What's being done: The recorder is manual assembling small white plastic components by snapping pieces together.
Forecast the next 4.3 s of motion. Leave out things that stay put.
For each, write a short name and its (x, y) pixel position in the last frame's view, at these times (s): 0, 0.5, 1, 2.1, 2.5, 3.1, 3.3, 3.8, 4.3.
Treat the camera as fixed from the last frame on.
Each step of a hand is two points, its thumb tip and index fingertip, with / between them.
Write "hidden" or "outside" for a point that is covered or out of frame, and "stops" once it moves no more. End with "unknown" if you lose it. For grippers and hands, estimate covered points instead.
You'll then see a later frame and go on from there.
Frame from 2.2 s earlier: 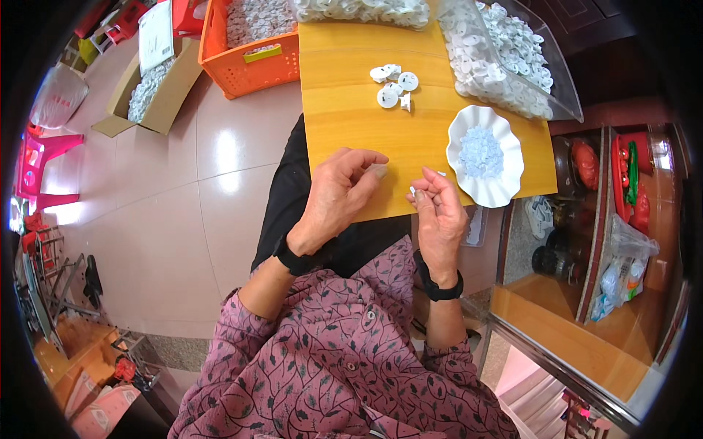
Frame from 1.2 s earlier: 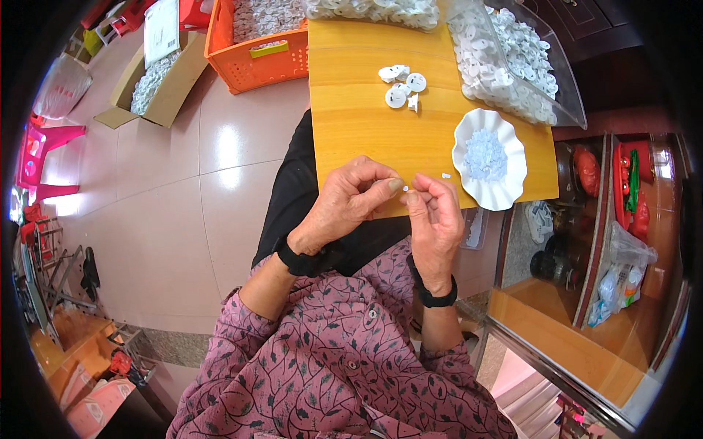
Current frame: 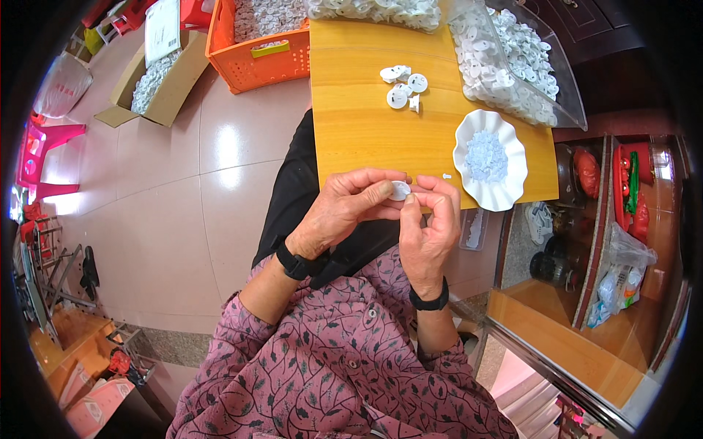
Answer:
white round plastic component: (399, 190) (399, 189) (399, 189) (397, 190) (395, 188) (395, 187) (392, 179) outside hidden
left hand: (387, 183)/(403, 176) (384, 187)/(394, 181) (385, 193)/(393, 182) (386, 199)/(392, 184) (384, 196)/(389, 182) (385, 197)/(391, 183) (383, 188)/(386, 175) outside (405, 87)/(396, 83)
right hand: (412, 198)/(418, 199) (407, 201)/(414, 202) (406, 198)/(414, 199) (405, 197)/(412, 197) (402, 195)/(409, 194) (401, 191)/(407, 190) (404, 192)/(410, 189) (411, 204)/(416, 201) (443, 199)/(446, 196)

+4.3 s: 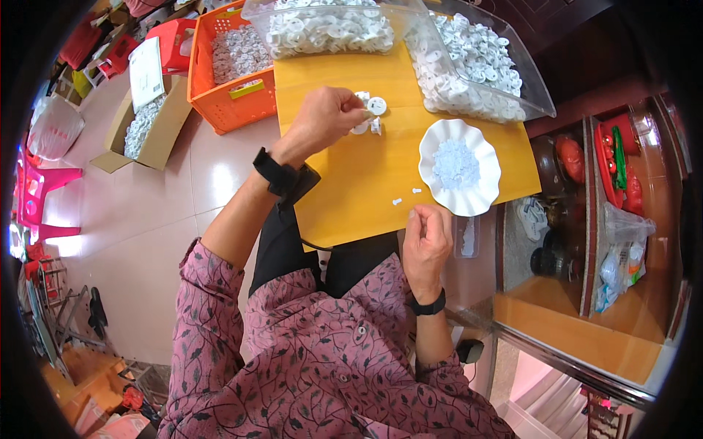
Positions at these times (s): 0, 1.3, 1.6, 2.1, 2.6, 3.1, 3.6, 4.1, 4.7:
white round plastic component: (359, 125) (365, 145) (361, 159) (356, 195) (360, 204) (366, 205) (370, 211) stops
tiny white plastic pin: (397, 201) hidden (399, 219) (396, 210) (385, 215) (390, 209) (378, 210) hidden hidden
left hand: (366, 113)/(358, 110) (358, 145)/(357, 135) (359, 163)/(358, 155) (354, 190)/(360, 187) (356, 199)/(364, 192) (355, 202)/(368, 190) (360, 213)/(371, 197) (366, 219)/(371, 199) (368, 220)/(370, 202)
right hand: (417, 213)/(419, 210) (395, 234)/(395, 231) (398, 225)/(402, 221) (399, 214)/(398, 207) (390, 217)/(388, 212) (398, 212)/(392, 206) (382, 214)/(382, 204) stops

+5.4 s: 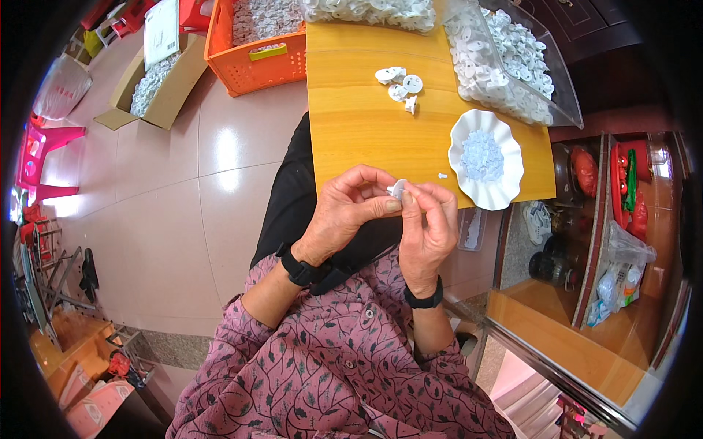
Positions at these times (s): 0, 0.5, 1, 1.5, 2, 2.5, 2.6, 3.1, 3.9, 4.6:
white round plastic component: (398, 190) (394, 189) (394, 190) (391, 190) (392, 191) (390, 191) (390, 190) (391, 189) (382, 188) (359, 109)
left hand: (393, 204)/(393, 183) (390, 202)/(390, 185) (389, 203)/(389, 186) (386, 202)/(386, 186) (387, 201)/(388, 187) (386, 202)/(387, 188) (386, 201)/(387, 187) (383, 194)/(386, 184) (371, 184)/(380, 171) (349, 105)/(356, 98)
right hand: (407, 195)/(412, 186) (401, 196)/(406, 184) (404, 197)/(408, 193) (402, 199)/(405, 194) (402, 200)/(406, 196) (400, 199)/(404, 194) (400, 198)/(404, 194) (405, 201)/(410, 197) (435, 199)/(443, 186) (399, 222)/(417, 198)

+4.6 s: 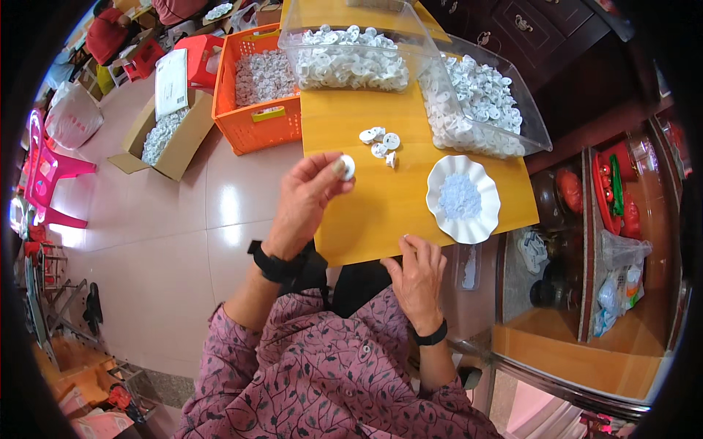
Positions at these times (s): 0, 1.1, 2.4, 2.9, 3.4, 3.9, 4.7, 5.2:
white round plastic component: (391, 159) (391, 159) (389, 221) (390, 234) (390, 234) (388, 236) (380, 234) (377, 234)
left hand: (336, 164)/(343, 157) (370, 147)/(367, 148) (384, 234)/(390, 211) (387, 247)/(392, 223) unknown
right hand: (388, 263)/(403, 240) (398, 259)/(398, 255) (405, 244)/(408, 237) (401, 240)/(404, 235) (400, 241)/(402, 242) (396, 242)/(400, 242) (389, 245)/(394, 242) (388, 242)/(391, 239)

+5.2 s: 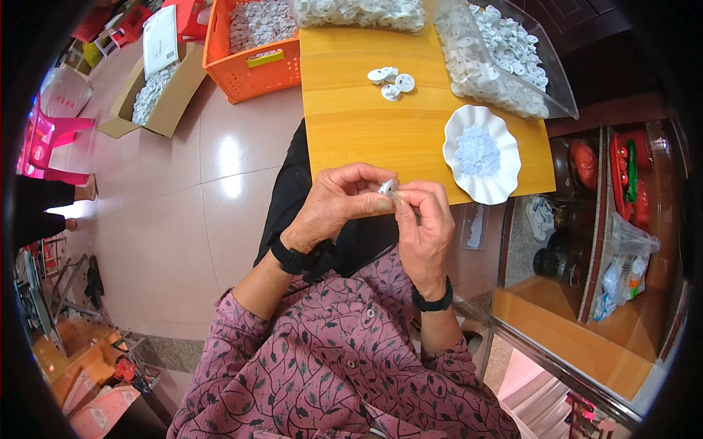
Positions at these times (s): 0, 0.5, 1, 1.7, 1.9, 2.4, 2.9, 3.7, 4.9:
white round plastic component: (388, 189) (387, 186) (384, 183) (374, 120) (376, 6) hidden hidden hidden hidden
white round plastic component: (376, 76) (376, 76) (376, 76) (376, 76) (376, 76) (376, 76) (376, 76) (376, 76) (381, 118)
left hand: (385, 201)/(390, 181) (383, 195)/(389, 176) (379, 189)/(385, 173) (373, 117)/(374, 117) outside/(376, 9) (355, 21)/(353, 26) (352, 108)/(352, 107) (341, 111)/(341, 105) (378, 126)/(382, 113)
right hand: (399, 197)/(404, 195) (395, 197)/(401, 196) (395, 201)/(398, 195) (400, 212)/(400, 204) (391, 223)/(390, 216) (351, 304)/(343, 302) outside (413, 224)/(410, 214) (446, 170)/(447, 155)

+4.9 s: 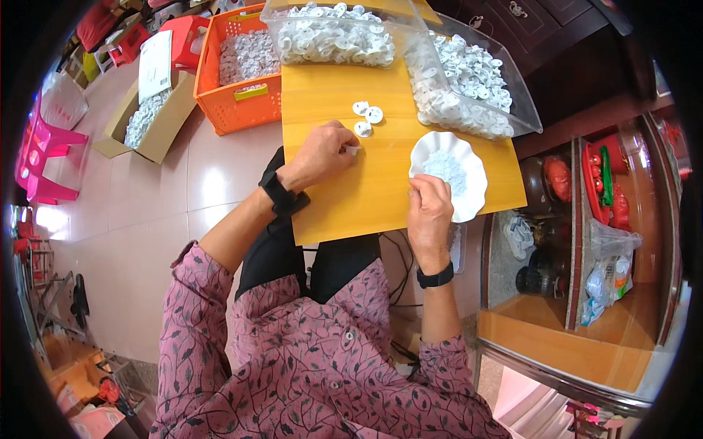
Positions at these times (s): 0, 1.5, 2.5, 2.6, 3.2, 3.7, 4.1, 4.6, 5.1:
white round plastic component: (351, 148) (346, 205) (344, 211) (342, 210) (337, 201) (332, 199) (340, 206) (346, 206) (345, 204)
left hand: (350, 156)/(354, 144) (349, 218)/(361, 197) (362, 224)/(359, 203) (361, 224)/(357, 201) (345, 217)/(351, 193) (338, 215)/(345, 188) (356, 226)/(353, 195) stops
right hand: (414, 193)/(414, 180) (377, 237)/(381, 214) (377, 228)/(373, 217) (375, 227)/(373, 216) (370, 212)/(371, 207) (359, 210)/(362, 206) (369, 209)/(372, 205) stops

